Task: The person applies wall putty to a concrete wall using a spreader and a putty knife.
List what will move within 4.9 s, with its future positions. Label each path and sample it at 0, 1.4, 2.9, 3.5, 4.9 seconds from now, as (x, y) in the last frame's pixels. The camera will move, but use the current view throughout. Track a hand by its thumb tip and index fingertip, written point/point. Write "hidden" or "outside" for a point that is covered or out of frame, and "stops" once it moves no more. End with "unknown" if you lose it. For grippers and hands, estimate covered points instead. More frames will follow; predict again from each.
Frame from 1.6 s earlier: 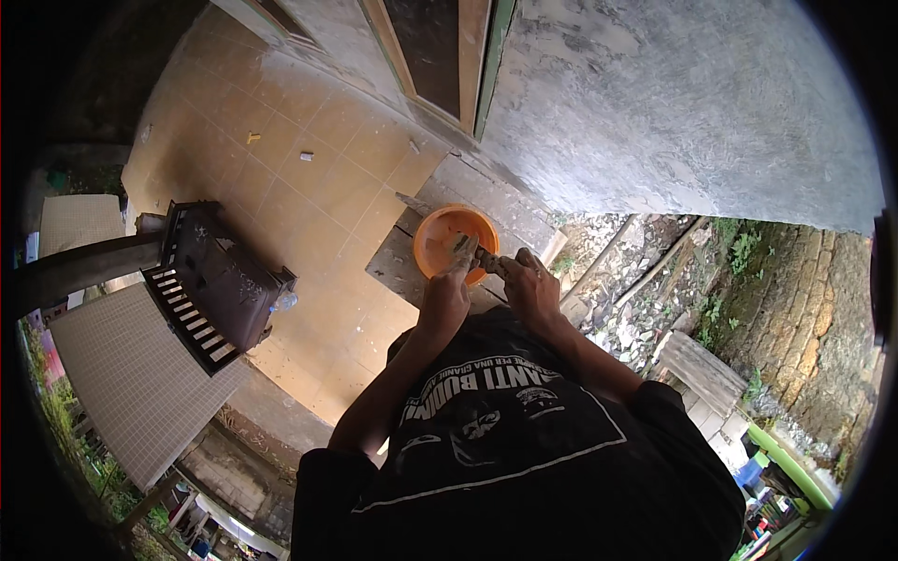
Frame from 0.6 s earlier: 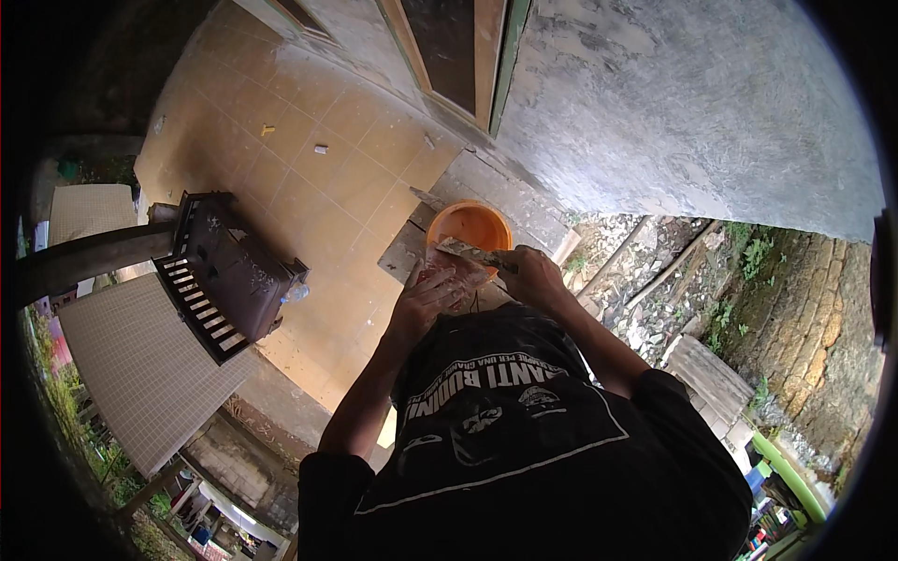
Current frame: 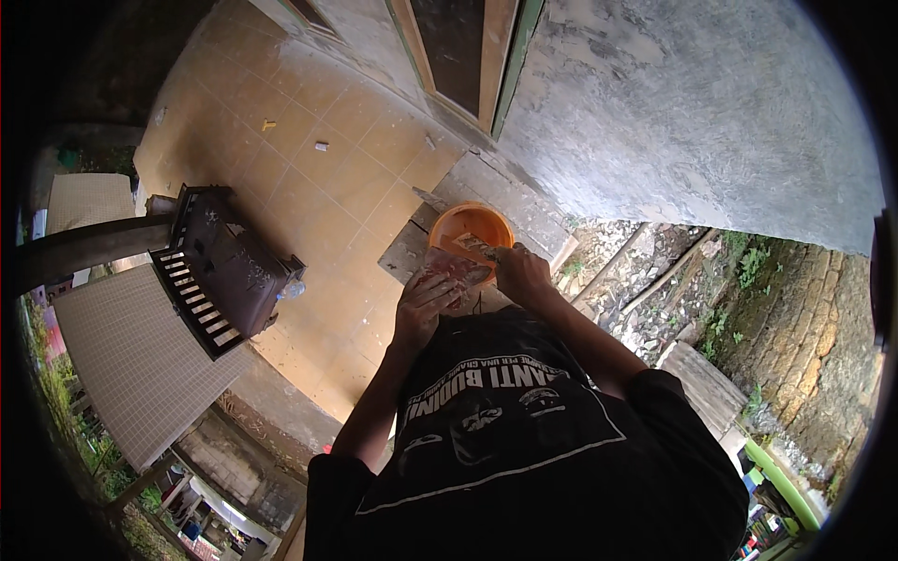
red plastic putty spreader: (453, 273) (440, 272) (387, 266) (440, 267) (431, 181)
metal putty knife: (484, 250) (507, 255) (463, 244) (504, 251) (553, 190)
left hand: (440, 298)/(454, 289) (420, 268)/(425, 258) (368, 270)/(368, 258) (425, 265)/(424, 254) (409, 183)/(411, 166)
right hand: (499, 265)/(500, 262) (531, 277)/(520, 275) (479, 248)/(484, 251) (534, 278)/(523, 272) (583, 238)/(577, 230)

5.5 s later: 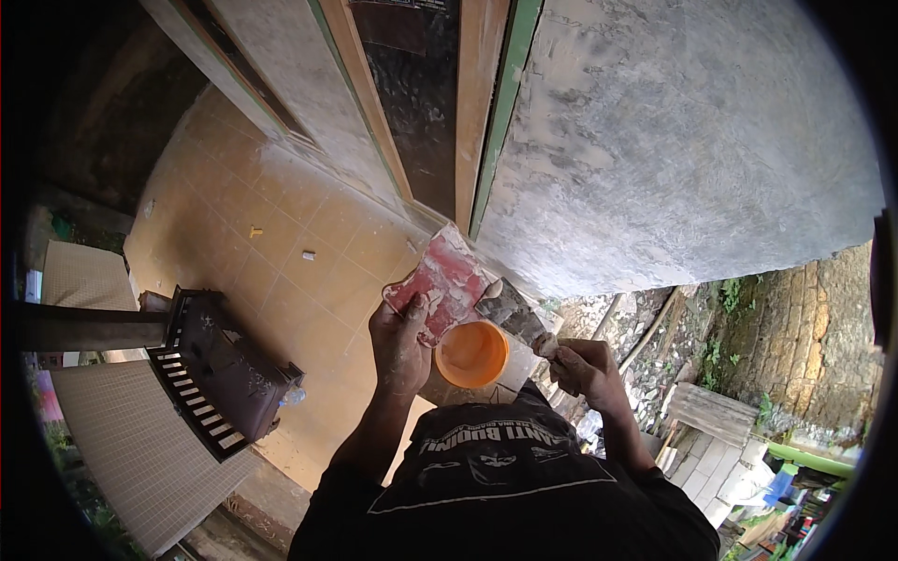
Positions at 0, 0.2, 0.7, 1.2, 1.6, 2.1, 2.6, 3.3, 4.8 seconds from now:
red plastic putty spreader: (442, 283) (472, 316) (440, 322) (474, 328) (484, 331) (510, 203) (541, 9) (648, 31) (714, 106)
metal putty knife: (521, 320) (516, 282) (532, 298) (532, 294) (558, 310) (606, 314) (630, 315) (625, 309) (616, 301)
left hand: (425, 302)/(423, 277) (444, 316)/(448, 299) (412, 311)/(418, 295) (453, 336)/(458, 316) (458, 320)/(465, 309) (476, 209)/(482, 184) (555, 32)/(541, 3) (661, 75)/(656, 20) (695, 135)/(710, 88)
right hand: (562, 343)/(548, 360) (554, 323)/(544, 348) (560, 330)/(563, 314) (575, 332)/(558, 356) (581, 340)/(584, 322) (613, 348)/(617, 333) (634, 348)/(635, 339) (628, 336)/(625, 332) (623, 329)/(615, 335)

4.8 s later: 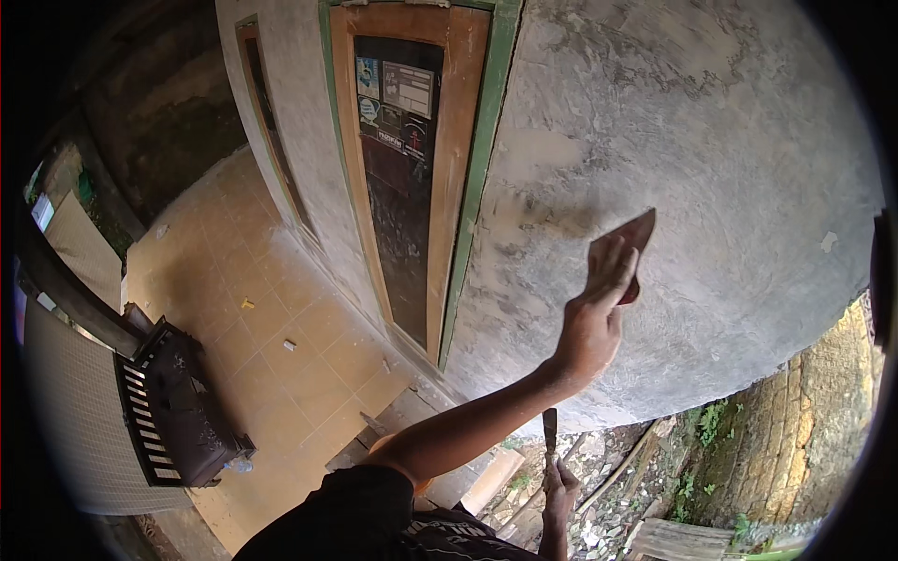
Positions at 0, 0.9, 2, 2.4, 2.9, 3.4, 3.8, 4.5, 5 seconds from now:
red plastic putty spreader: (626, 250) (656, 291) (472, 306) (362, 394) (279, 432) (323, 459) (383, 476) (373, 454) (378, 435)
metal putty knife: (550, 438) (547, 456) (547, 411) (461, 377) (392, 462) (430, 461) (421, 468) (428, 452) (428, 440)
left hand: (607, 281)/(619, 233) (644, 326)/(669, 293) (446, 317)/(447, 300) (338, 404)/(342, 390) (263, 441)/(261, 428) (309, 463)/(308, 454) (366, 467)/(372, 462) (352, 435)/(358, 429) (366, 445)/(364, 423)
right hand: (554, 463)/(545, 468) (551, 466)/(543, 475) (561, 453)/(546, 465) (490, 417)/(478, 416) (389, 468)/(406, 466) (450, 470)/(452, 471) (447, 484)/(442, 475) (464, 459)/(462, 476) (458, 455)/(458, 480)

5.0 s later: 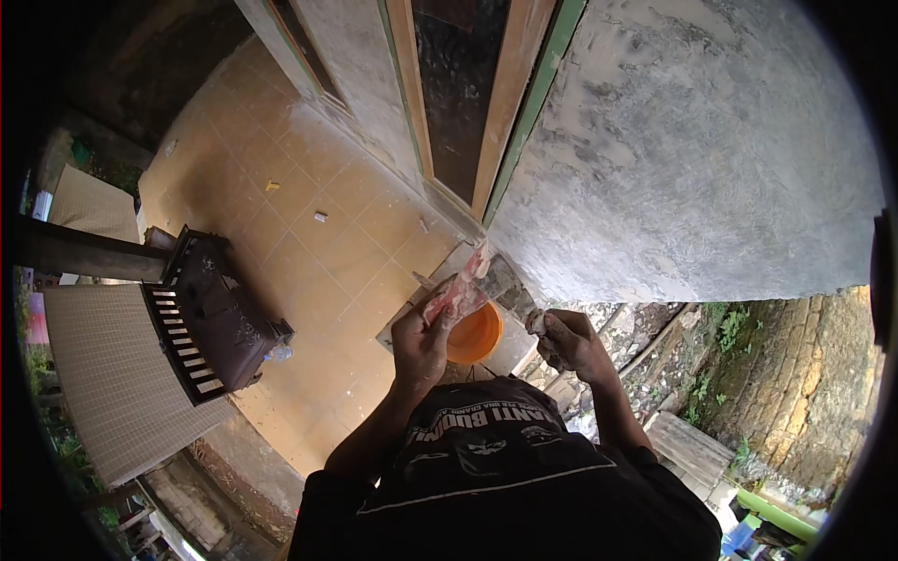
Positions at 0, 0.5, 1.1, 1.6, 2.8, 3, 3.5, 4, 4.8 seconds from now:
red plastic putty spreader: (459, 292) (459, 298) (459, 315) (446, 286) (439, 283) (478, 287) (423, 288) (442, 290) (468, 320)
metal putty knife: (514, 296) (517, 282) (517, 270) (559, 281) (547, 293) (537, 310) (540, 300) (554, 282) (530, 295)
left hand: (446, 306)/(442, 279) (440, 313)/(440, 288) (435, 316)/(438, 305) (419, 289)/(422, 270) (414, 292)/(419, 270) (446, 319)/(462, 300) (402, 308)/(415, 288) (418, 301)/(420, 279) (446, 320)/(450, 297)
right hand: (549, 313)/(544, 343) (551, 304)/(535, 328) (543, 307)/(532, 306) (588, 318)/(570, 324) (580, 329)/(558, 337) (574, 332)/(553, 354) (578, 338)/(558, 342) (578, 326)/(566, 323) (556, 335)/(559, 317)

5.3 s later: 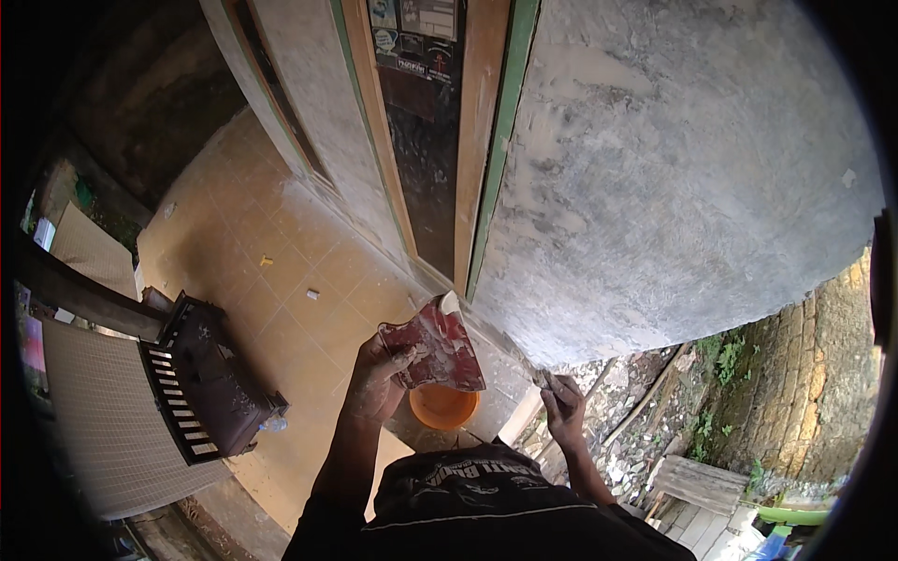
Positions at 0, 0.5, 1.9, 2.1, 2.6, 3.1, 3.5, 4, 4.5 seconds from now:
red plastic putty spreader: (436, 346) (489, 97) (561, 52) (691, 154) (662, 89) (643, 76) (629, 236) (472, 275) (422, 299)
metal putty knife: (530, 369) (566, 365) (584, 377) (582, 383) (585, 372) (587, 370) (608, 353) (540, 287) (495, 329)
left hand: (413, 356)/(417, 325) (473, 117)/(479, 108) (594, 81)/(574, 51) (698, 192)/(697, 142) (681, 130)/(668, 80) (679, 116)/(665, 77) (609, 253)/(610, 224) (451, 290)/(454, 268) (393, 309)/(394, 289)
right hand: (543, 392)/(545, 375) (575, 397)/(578, 383) (586, 406)/(587, 398) (583, 405)/(583, 396) (585, 401)/(581, 395) (589, 399)/(582, 395) (607, 390)/(594, 402) (571, 347)/(554, 369) (537, 361)/(532, 386)

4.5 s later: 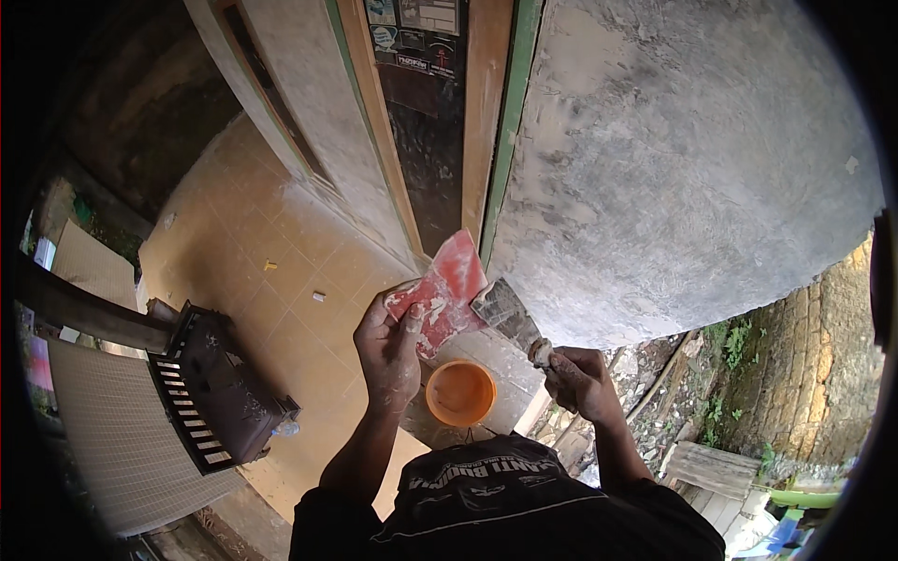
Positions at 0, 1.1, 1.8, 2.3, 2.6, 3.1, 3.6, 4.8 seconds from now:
red plastic putty spreader: (443, 295) (549, 167) (568, 121) (586, 248) (423, 291) (351, 405) (401, 412) (421, 336)
metal putty knife: (515, 321) (588, 345) (596, 340) (582, 346) (479, 382) (461, 393) (457, 383) (452, 374)
orange plastic bucket: (460, 393) (460, 393) (460, 393) (460, 393) (460, 393) (460, 393) (460, 393) (460, 359)
left hand: (415, 306)/(415, 287) (546, 190)/(544, 174) (606, 162)/(592, 129) (570, 273)/(569, 249) (390, 298)/(391, 285) (329, 416)/(331, 406) (390, 417)/(398, 410) (401, 333)/(411, 334)
right hand: (558, 351)/(554, 375) (592, 377)/(598, 359) (601, 372)/(601, 362) (592, 373)/(582, 379) (509, 389)/(506, 384) (464, 403)/(460, 392) (464, 404)/(457, 397) (470, 385)/(465, 376)

